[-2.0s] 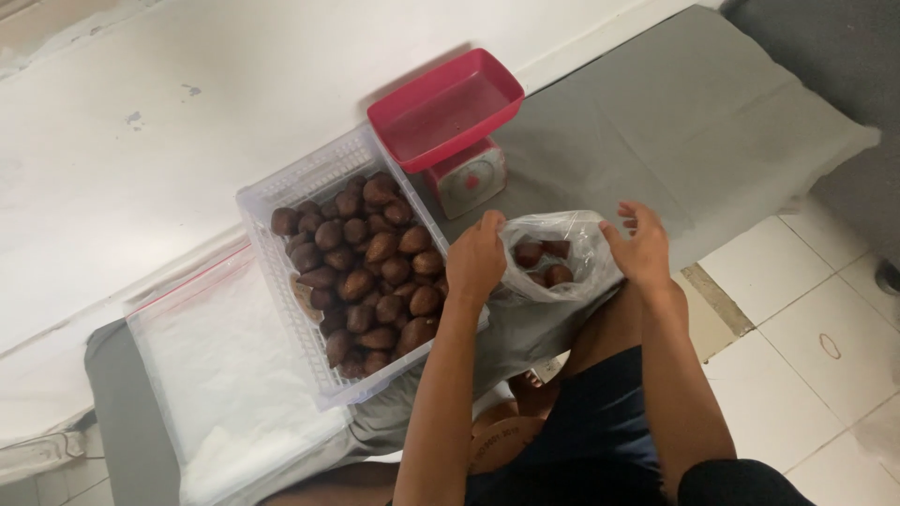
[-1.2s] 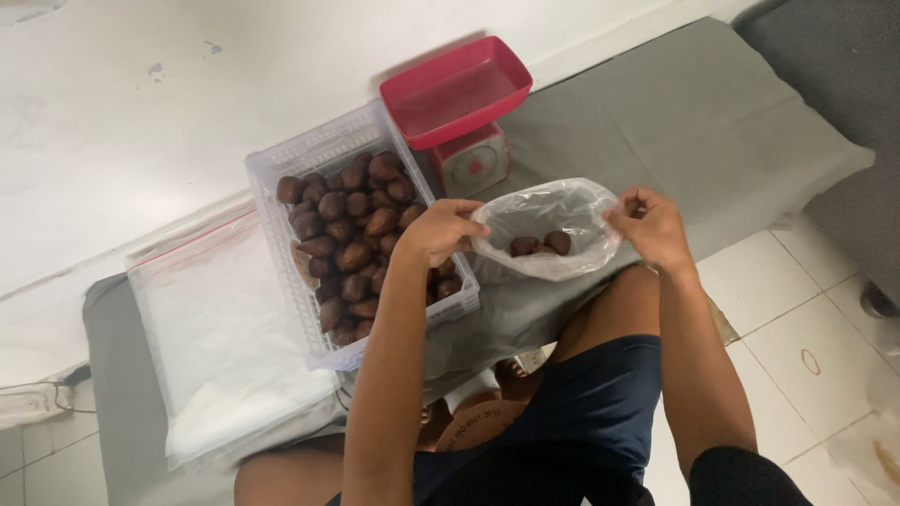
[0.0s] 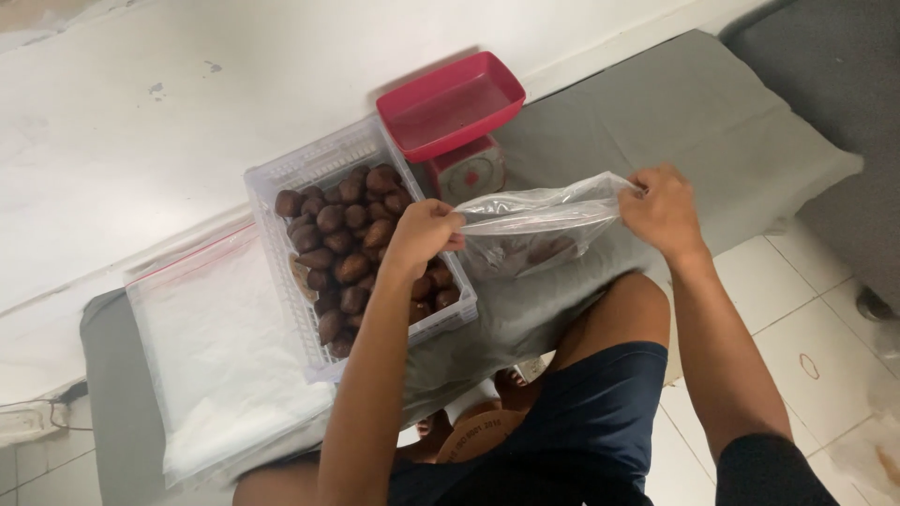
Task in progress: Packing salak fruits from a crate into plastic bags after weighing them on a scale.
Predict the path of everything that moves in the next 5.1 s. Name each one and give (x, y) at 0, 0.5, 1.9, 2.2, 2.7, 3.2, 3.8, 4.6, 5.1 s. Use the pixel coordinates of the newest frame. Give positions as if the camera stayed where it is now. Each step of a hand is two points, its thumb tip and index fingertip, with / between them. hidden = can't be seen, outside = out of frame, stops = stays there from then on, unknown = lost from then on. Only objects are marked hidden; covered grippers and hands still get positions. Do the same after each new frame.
clear zip bag containing salak fruits: (536, 229) (535, 224) (538, 212) (539, 210) (536, 209) (530, 219) (551, 207) (558, 181) (556, 181)
left hand: (459, 222)/(460, 217) (463, 227)/(456, 212) (438, 190)/(452, 199) (436, 186)/(428, 180) (417, 187)/(427, 193) (384, 212)/(414, 229) (462, 177)/(466, 176) (489, 194)/(486, 201) (487, 206)/(484, 217)
right hand: (631, 196)/(628, 189) (624, 202)/(621, 192) (662, 170)/(643, 161) (674, 162)/(658, 144) (680, 168)/(658, 156) (667, 159)/(659, 154) (707, 129)/(710, 127) (607, 227)/(611, 220) (630, 230)/(623, 240)

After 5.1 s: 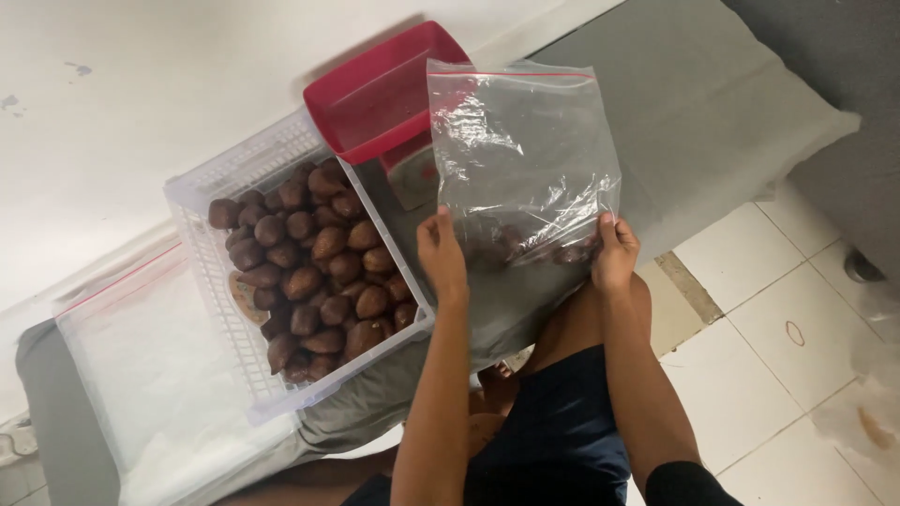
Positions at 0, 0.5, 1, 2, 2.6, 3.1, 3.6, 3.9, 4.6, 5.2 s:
clear zip bag containing salak fruits: (523, 169) (519, 195) (522, 206) (548, 218) (550, 203) (556, 202) (554, 217) (551, 216) (549, 222) (544, 231)
left hand: (444, 208)/(444, 217) (472, 241)/(468, 239) (443, 241)/(458, 244) (443, 218)/(432, 207) (467, 200)/(462, 164) (445, 180)/(455, 167) (439, 179)/(438, 182) (420, 174)/(435, 188) (424, 189)/(441, 185) (436, 210)/(437, 210)
right hand: (608, 214)/(601, 226) (605, 221)/(606, 227) (646, 215)/(637, 219) (664, 179)/(688, 155) (669, 161)/(678, 129) (713, 140)/(724, 124) (703, 149)/(713, 147) (729, 143)/(730, 142) (686, 149)/(679, 145) (664, 166)/(663, 175)

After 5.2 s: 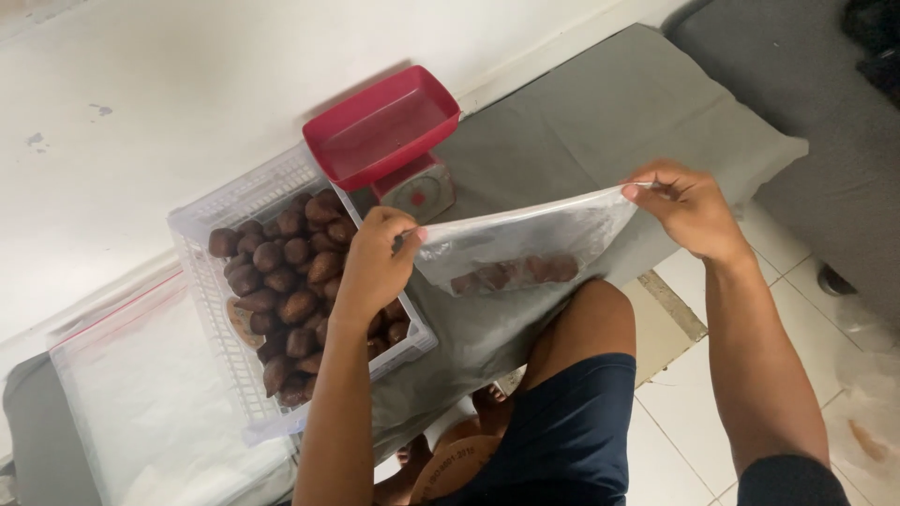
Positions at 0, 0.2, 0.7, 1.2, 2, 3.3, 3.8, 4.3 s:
clear zip bag containing salak fruits: (522, 247) (524, 251) (538, 251) (529, 261) (527, 267) stops
left hand: (422, 229)/(423, 231) (453, 247)/(452, 238) (494, 234)/(493, 244) (501, 257)/(488, 235) (493, 259)/(488, 243) (498, 259)/(479, 243) (472, 252)/(473, 238) (472, 260)/(474, 251)
right hand: (625, 186)/(624, 194) (623, 189)/(615, 182) (611, 209)/(609, 182) (560, 255)/(557, 229) (556, 256)/(549, 237) (546, 254)/(544, 234) (554, 235)/(541, 228) (550, 244)/(540, 243)

